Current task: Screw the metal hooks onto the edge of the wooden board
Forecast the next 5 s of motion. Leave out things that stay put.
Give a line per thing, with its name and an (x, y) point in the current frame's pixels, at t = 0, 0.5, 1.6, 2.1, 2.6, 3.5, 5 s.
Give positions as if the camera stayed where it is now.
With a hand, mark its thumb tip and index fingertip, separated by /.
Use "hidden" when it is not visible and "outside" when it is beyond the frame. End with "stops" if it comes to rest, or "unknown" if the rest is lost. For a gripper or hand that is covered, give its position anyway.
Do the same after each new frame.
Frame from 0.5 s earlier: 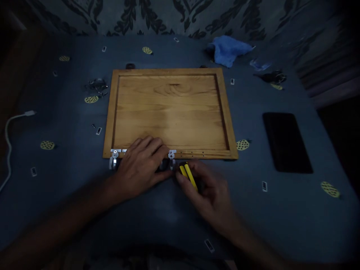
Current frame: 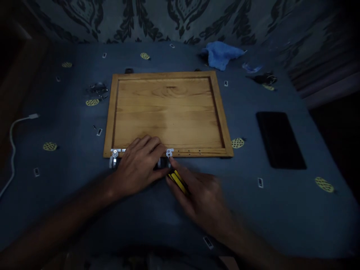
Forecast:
yellow and black screwdriver: (180, 183) (176, 184) (176, 182) (176, 185) (175, 182) (173, 177) (165, 178)
small screw: (94, 127) (94, 127) hidden hidden hidden hidden (175, 152)
left hand: (169, 163)/(166, 155) (166, 166)/(164, 154) (86, 124)/(94, 122) (90, 129)/(97, 128) (89, 131)/(93, 132) (85, 130)/(86, 131) (174, 155)/(173, 156)
right hand: (171, 176)/(167, 160) (167, 179)/(166, 160) (166, 179)/(165, 160) (166, 184)/(163, 163) (166, 178)/(166, 159) (167, 176)/(169, 158) (168, 181)/(165, 159)

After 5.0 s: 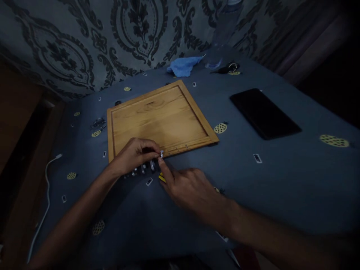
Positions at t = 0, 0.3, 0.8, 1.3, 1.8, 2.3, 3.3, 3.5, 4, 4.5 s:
yellow and black screwdriver: (163, 178) (162, 179) (161, 179) (161, 179) (161, 178) (160, 178) (164, 178) (165, 178) (203, 141) (162, 144)
left hand: (160, 155)/(161, 156) (162, 154)/(161, 154) (162, 154)/(160, 155) (165, 154)/(162, 155) (166, 153)/(161, 157) (169, 155)/(164, 158) (158, 165)/(160, 153) (159, 164)/(160, 154) (165, 167)/(159, 156) (165, 167)/(159, 157)
right hand: (165, 180)/(159, 161) (164, 180)/(159, 162) (178, 184)/(158, 164) (177, 182)/(159, 163) (176, 181)/(159, 162) (177, 183)/(156, 161) (167, 183)/(160, 160) (167, 182)/(162, 160) (202, 125)/(190, 131) (154, 140)/(158, 139)

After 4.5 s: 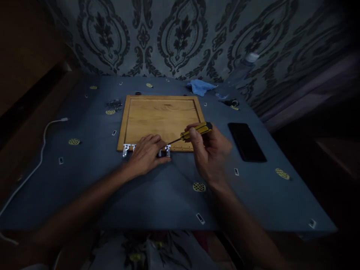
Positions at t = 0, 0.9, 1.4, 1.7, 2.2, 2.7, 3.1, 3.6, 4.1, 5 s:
yellow and black screwdriver: (191, 133) (187, 137) (182, 134) (180, 129) (183, 134) (182, 138) (187, 136) (184, 136) (180, 139) (185, 135)
right hand: (190, 127)/(186, 130) (184, 133)/(181, 135) (174, 130)/(183, 140) (168, 128)/(173, 125) (170, 133)/(182, 134) (170, 137)/(177, 137) (176, 133)/(183, 135) (172, 136)/(180, 136) (170, 139)/(175, 137) (177, 135)/(178, 132)

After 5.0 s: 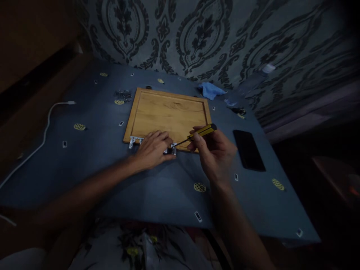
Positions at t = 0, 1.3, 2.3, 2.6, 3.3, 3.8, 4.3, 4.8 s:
right hand: (192, 133)/(192, 130) (192, 132)/(199, 135) (184, 135)/(192, 136) (189, 133)/(196, 135) (187, 136)/(189, 129) (185, 137)/(191, 131) (186, 137)/(190, 133) (195, 132)/(198, 128)

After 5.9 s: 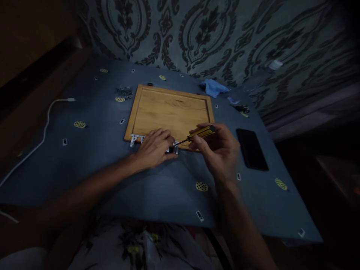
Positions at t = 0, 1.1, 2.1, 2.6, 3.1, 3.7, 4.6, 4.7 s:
right hand: (188, 136)/(196, 130) (191, 133)/(196, 129) (187, 136)/(194, 136) (190, 134)/(200, 135) (190, 135)/(195, 127) (190, 135)/(192, 129) (191, 133)/(200, 134) (191, 134)/(199, 135)

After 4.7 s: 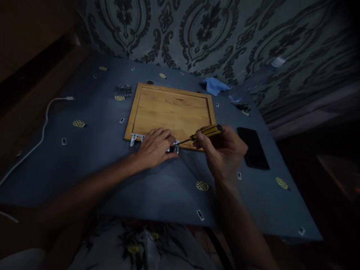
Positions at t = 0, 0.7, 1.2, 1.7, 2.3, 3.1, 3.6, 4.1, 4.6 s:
right hand: (192, 133)/(201, 134) (189, 135)/(196, 136) (189, 134)/(201, 135) (190, 133)/(201, 134) (193, 134)/(197, 132) (201, 130)/(208, 133) (196, 132)/(202, 135) (193, 135)/(199, 129) (196, 133)/(199, 125)

